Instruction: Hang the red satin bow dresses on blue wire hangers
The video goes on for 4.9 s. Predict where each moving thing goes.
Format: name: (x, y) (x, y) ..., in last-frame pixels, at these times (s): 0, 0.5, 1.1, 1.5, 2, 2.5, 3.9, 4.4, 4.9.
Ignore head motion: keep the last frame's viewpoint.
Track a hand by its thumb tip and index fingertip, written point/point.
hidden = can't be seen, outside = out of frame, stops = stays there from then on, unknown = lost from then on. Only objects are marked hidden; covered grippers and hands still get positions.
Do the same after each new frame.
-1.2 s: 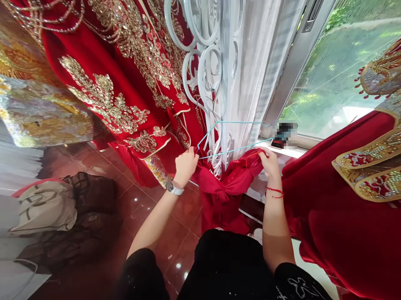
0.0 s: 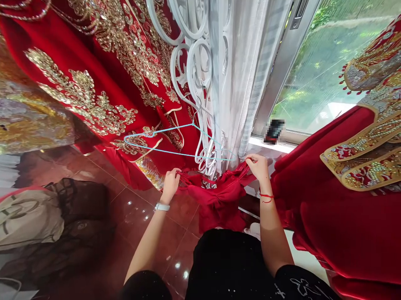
red satin bow dress: (216, 198) (219, 194) (220, 193) (219, 187) (221, 186) (220, 185) (223, 187) (219, 192) (220, 195)
blue wire hanger: (183, 142) (183, 142) (183, 142) (217, 132) (212, 139) (217, 130) (208, 143) (209, 141) (204, 140)
left hand: (179, 175)/(181, 173) (184, 178)/(178, 170) (165, 179)/(163, 177) (163, 179)/(151, 173) (164, 165)/(137, 162) unknown
right hand: (247, 160)/(243, 161) (254, 160)/(254, 166) (251, 148)/(252, 143) (255, 126)/(256, 123) (260, 128)/(260, 127) (265, 132)/(265, 131) (259, 136)/(259, 134) (240, 137)/(240, 130) (181, 160)/(181, 157)

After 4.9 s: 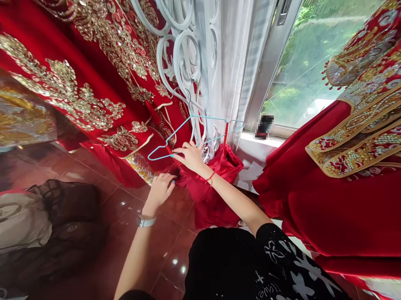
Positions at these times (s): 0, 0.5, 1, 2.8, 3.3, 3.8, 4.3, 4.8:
red satin bow dress: (213, 188) (211, 189) (205, 187) (212, 179) (216, 178) (209, 179) stops
left hand: (175, 182)/(178, 182) (168, 178)/(162, 171) (164, 154)/(159, 141) (171, 149)/(170, 148) (172, 147)/(170, 146) (171, 150)/(166, 142) (159, 162)/(157, 157) (176, 146)/(175, 136)
right hand: (173, 155)/(173, 152) (175, 156)/(174, 158) (175, 159)/(174, 161) (248, 147)/(250, 152) (240, 124)/(241, 123) (227, 128)/(224, 121) unknown

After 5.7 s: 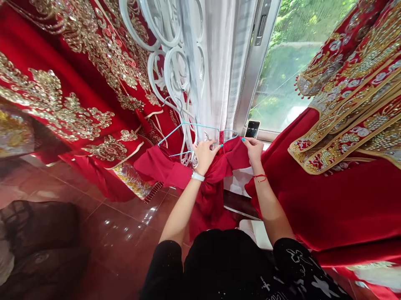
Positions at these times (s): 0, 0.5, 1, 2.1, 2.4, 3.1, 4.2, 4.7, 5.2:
red satin bow dress: (208, 182) (212, 180) (210, 184) (199, 184) (200, 185) (200, 185) (199, 186) (198, 184) (203, 198)
left hand: (219, 145)/(217, 145) (226, 141)/(226, 143) (219, 145)/(223, 141) (187, 195)/(182, 186) unknown
right hand: (243, 137)/(242, 139) (243, 128)/(242, 129) (224, 131)/(224, 131) (213, 180)/(211, 168) (231, 236)/(231, 239) (239, 216)/(237, 207) (223, 137)/(220, 135) (237, 144)/(232, 145) (235, 155)/(235, 163)

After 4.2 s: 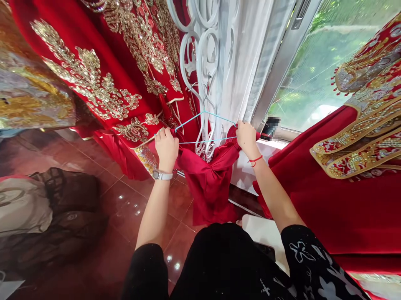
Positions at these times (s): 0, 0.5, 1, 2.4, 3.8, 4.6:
red satin bow dress: (210, 175) (209, 174) (213, 187) (217, 184) (214, 181) (215, 178)
left hand: (174, 139)/(172, 131) (153, 148)/(154, 138) (166, 167)/(168, 163) (181, 176)/(163, 167) (160, 143)/(159, 142) (175, 138)/(182, 127)
right hand: (241, 129)/(237, 127) (254, 138)/(248, 139) (250, 149)/(248, 157) (229, 139)/(229, 141) (240, 119)/(243, 129) (237, 121)/(237, 128)

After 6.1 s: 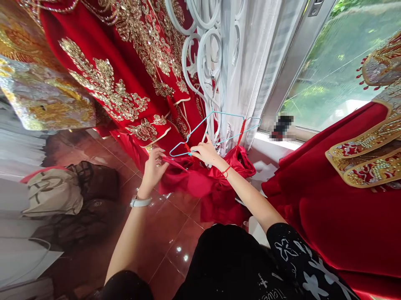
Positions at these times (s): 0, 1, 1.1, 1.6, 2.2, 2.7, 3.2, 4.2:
red satin bow dress: (217, 185) (219, 179) (220, 176) (223, 174) (227, 169) (227, 170) (219, 172) (214, 175)
left hand: (168, 163)/(164, 154) (179, 154)/(172, 143) (180, 148)/(178, 138) (235, 139)/(238, 129) (246, 138)/(244, 144) (242, 139)/(244, 140) (177, 151)/(167, 145) (174, 147)/(171, 139)
right hand: (189, 153)/(190, 155) (215, 146)/(210, 142) (246, 148)/(250, 142) (265, 155)/(266, 159) (274, 134)/(275, 129) (250, 132)/(248, 127) (215, 142)/(211, 137) (182, 144)/(183, 146)

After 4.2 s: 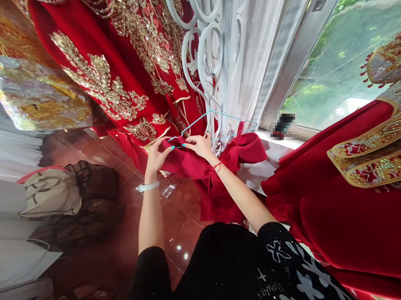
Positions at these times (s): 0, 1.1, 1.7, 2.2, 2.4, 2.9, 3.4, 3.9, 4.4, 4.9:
red satin bow dress: (214, 175) (220, 171) (228, 166) (229, 166) (229, 167) (228, 170) (217, 172) stops
left hand: (174, 147)/(171, 138) (234, 140)/(236, 129) (252, 131)/(250, 136) (247, 134)/(247, 138) (242, 132)/(246, 131) (243, 142)/(240, 138) (193, 154)/(192, 148) (179, 139)/(178, 136) (191, 144)/(182, 142) (185, 145)/(180, 143)
right hand: (182, 144)/(183, 146) (258, 143)/(257, 139) (269, 122)/(266, 123) (260, 117)/(256, 121) (249, 121)/(246, 123) (266, 151)/(261, 147) unknown

